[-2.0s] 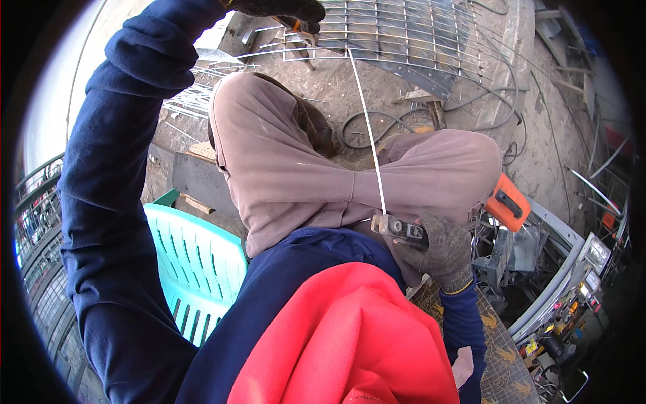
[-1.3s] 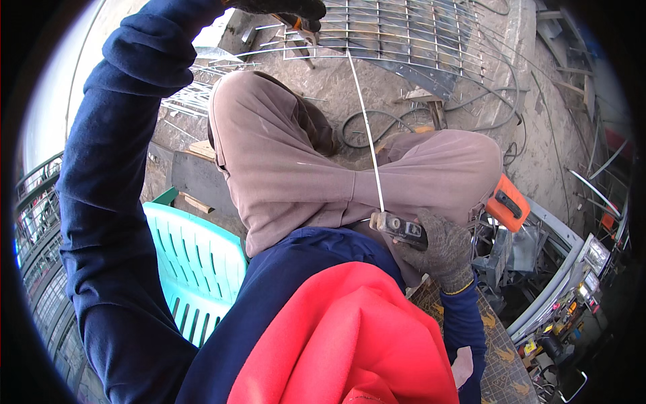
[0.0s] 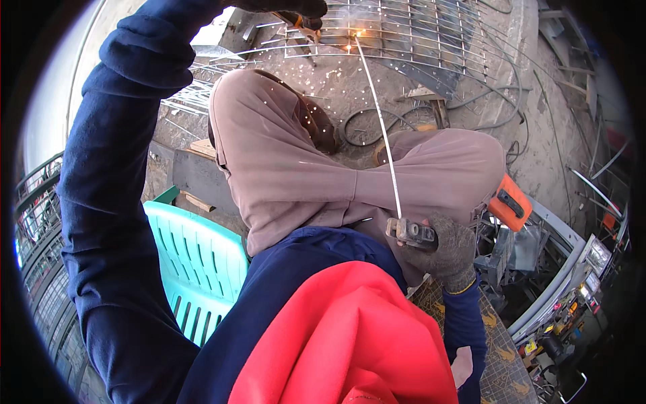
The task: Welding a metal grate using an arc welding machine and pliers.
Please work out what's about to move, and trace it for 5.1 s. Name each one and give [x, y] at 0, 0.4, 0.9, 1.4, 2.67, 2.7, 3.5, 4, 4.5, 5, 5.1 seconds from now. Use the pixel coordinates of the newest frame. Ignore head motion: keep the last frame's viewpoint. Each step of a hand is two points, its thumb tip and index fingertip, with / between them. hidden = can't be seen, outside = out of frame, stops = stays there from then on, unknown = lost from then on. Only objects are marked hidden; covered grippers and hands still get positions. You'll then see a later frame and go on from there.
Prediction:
electrode holder with welding rod: [411, 232] [406, 228] [404, 226] [406, 229] [401, 226] [404, 228] [414, 223] [420, 221] stops
yellow and black pliers: [300, 20] [300, 20] [299, 19] [299, 20] [291, 21] [296, 20] [271, 8] [222, 42] [213, 59] [217, 61] [216, 63]
left hand: [322, 13]/[270, 1] [325, 13]/outside [324, 14]/outside [323, 10]/outside [319, 8]/outside [327, 9]/outside outside [178, 52]/[189, 56] [196, 55]/[192, 60] [187, 66]/[208, 49] [189, 60]/[201, 57]
right hand: [403, 247]/[427, 216] [404, 246]/[425, 213] [403, 245]/[426, 210] [402, 245]/[425, 211] [400, 244]/[424, 210] [401, 244]/[425, 210] [403, 242]/[430, 204] stops

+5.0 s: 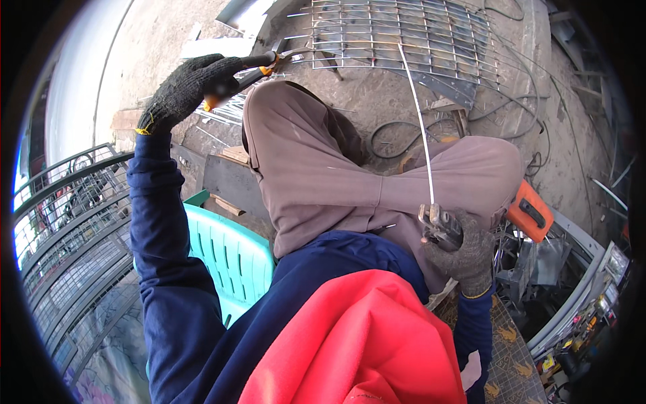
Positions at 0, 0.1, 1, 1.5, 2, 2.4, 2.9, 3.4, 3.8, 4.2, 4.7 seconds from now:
electrode holder with welding rod: [440, 225] [440, 225] [447, 225] [439, 225] [437, 226] [438, 225] [446, 227] [454, 243] [440, 248] [431, 248] [433, 247]
yellow and black pliers: [256, 69] [255, 71] [244, 184] [252, 189] [252, 189] [252, 189] [252, 189] hidden hidden hidden hidden
metal wire grate: [403, 36] [403, 36] [403, 36] [403, 36] [403, 36] [401, 39] [402, 39] [427, 44] stops
left hand: [224, 73]/[244, 59] [226, 68]/[236, 67] [268, 211]/[257, 218] [259, 75]/[252, 61] [287, 64]/[288, 53] [288, 63]/[291, 53] [307, 67]/[308, 58] [354, 87]/[347, 82] [350, 77]/[350, 66] stops
right hand: [425, 244]/[455, 211] [425, 244]/[454, 211] [429, 244]/[459, 210] [422, 244]/[452, 209] [423, 243]/[450, 211] [424, 243]/[452, 209] [424, 240]/[458, 208] [425, 256]/[464, 227] [413, 261]/[454, 234] [412, 260]/[448, 234] [412, 262]/[447, 232]

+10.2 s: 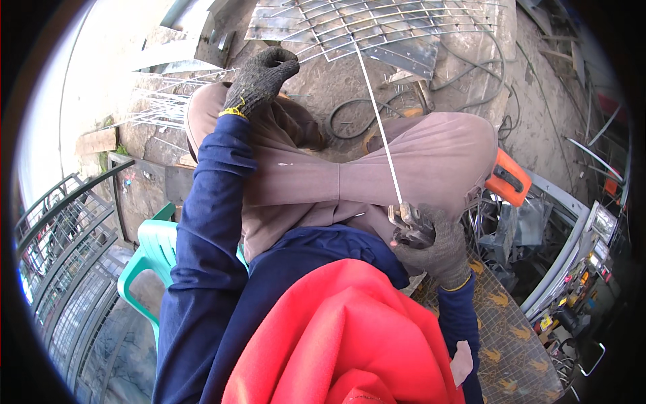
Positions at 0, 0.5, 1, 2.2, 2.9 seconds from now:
electrode holder with welding rod: [412, 224] [447, 212] [424, 218] [454, 225] [409, 223]
metal wire grate: [378, 18] [355, 19] [352, 19] stops
right hand: [395, 248]/[418, 210] [416, 246]/[439, 206] [402, 251]/[425, 205] [407, 259]/[450, 205] [392, 250]/[421, 208]

